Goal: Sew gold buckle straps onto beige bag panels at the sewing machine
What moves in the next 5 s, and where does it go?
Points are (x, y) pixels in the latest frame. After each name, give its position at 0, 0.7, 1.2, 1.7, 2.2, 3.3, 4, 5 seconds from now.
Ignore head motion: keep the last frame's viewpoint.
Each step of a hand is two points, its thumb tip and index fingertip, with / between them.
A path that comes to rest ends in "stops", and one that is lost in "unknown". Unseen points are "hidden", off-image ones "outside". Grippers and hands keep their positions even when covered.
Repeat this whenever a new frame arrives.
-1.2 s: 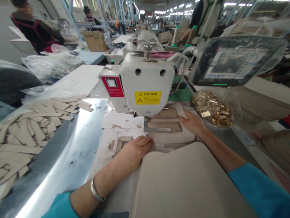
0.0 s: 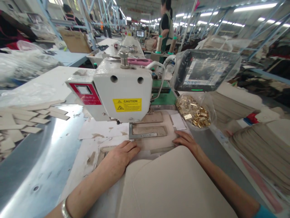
beige strap: hidden hidden hidden (87, 130) (159, 136) (160, 127) (152, 126) (156, 126)
gold buckle: hidden (190, 117) (187, 121) (183, 126) (164, 129) (163, 126) (157, 124) (165, 125)
left hand: (130, 157)/(140, 151) (132, 158)/(141, 151) (23, 143)/(41, 136) (81, 136)/(89, 132) (159, 137)/(158, 138) unknown
right hand: (177, 145)/(173, 143) (191, 116)/(190, 116) unknown

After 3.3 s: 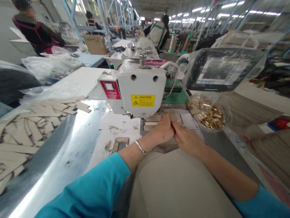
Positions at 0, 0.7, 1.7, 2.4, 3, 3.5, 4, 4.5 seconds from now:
beige strap: (169, 125) (162, 123) (166, 123) (165, 122) (166, 123) (165, 123) (161, 124) (160, 124)
gold buckle: (173, 124) (166, 122) (174, 123) stops
right hand: (174, 132)/(168, 124) (164, 122)/(168, 125) (172, 123)/(177, 124) (170, 122)/(176, 121) (172, 123)/(176, 121) stops

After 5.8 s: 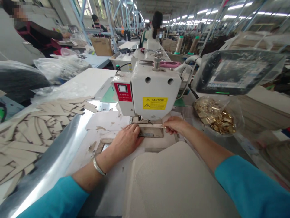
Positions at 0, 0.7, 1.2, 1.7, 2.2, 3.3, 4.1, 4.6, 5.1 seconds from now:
beige bag panel: (153, 133) (155, 130) (169, 130) (172, 130) (173, 130) hidden hidden hidden hidden
beige bag panel: hidden hidden hidden hidden hidden (196, 198) (178, 132) (173, 131) (173, 132)
stack of beige bag panels: (172, 185) (172, 185) (172, 185) (208, 182) (211, 192) (195, 206) (174, 188) stops
beige strap: (150, 125) (152, 123) (163, 123) (166, 123) (168, 124) hidden hidden hidden hidden
gold buckle: (164, 126) (164, 123) (177, 124) (181, 124) (186, 123) hidden hidden hidden hidden
left hand: (142, 137)/(140, 133) (143, 135)/(143, 129) (151, 136)/(155, 130) (196, 171)/(181, 152) (200, 200)/(190, 174) (186, 161)/(185, 166) (149, 153)/(160, 149) (147, 155)/(158, 150) (151, 152)/(159, 146)
right hand: (162, 126)/(165, 127) (163, 123)/(164, 123) (176, 124)/(178, 124) (180, 124)/(181, 124) (186, 124)/(188, 125) (245, 201)/(235, 175) (190, 123)/(188, 122) (184, 121)/(182, 121) (193, 130)/(189, 121)

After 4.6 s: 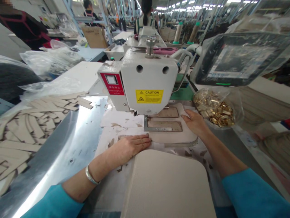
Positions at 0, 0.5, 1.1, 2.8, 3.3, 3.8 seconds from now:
left hand: (144, 150)/(155, 145) (148, 147)/(156, 141) (145, 146)/(152, 142) (125, 138)/(131, 134) (68, 111)/(77, 110) unknown
right hand: (182, 115)/(181, 115) (191, 124)/(187, 115) (196, 149)/(190, 144) unknown

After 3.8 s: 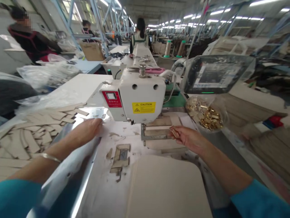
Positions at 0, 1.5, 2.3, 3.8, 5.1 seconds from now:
gold buckle: (174, 132) (170, 125) (172, 127) stops
right hand: (173, 128)/(171, 129) (166, 125)/(172, 128) (170, 127)/(175, 128) stops

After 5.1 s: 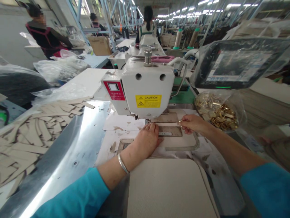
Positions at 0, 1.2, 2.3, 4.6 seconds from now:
beige bag panel: (173, 131) (149, 132) (169, 128) hidden
beige strap: (166, 124) (145, 124) (163, 121) hidden
gold buckle: (181, 123) (159, 124) (176, 121) hidden
left hand: (161, 139)/(158, 129) (135, 136)/(135, 129) (150, 135)/(152, 133) (179, 171)/(188, 157)
right hand: (177, 124)/(181, 124) (158, 124)/(160, 125) (176, 121)/(178, 121) unknown

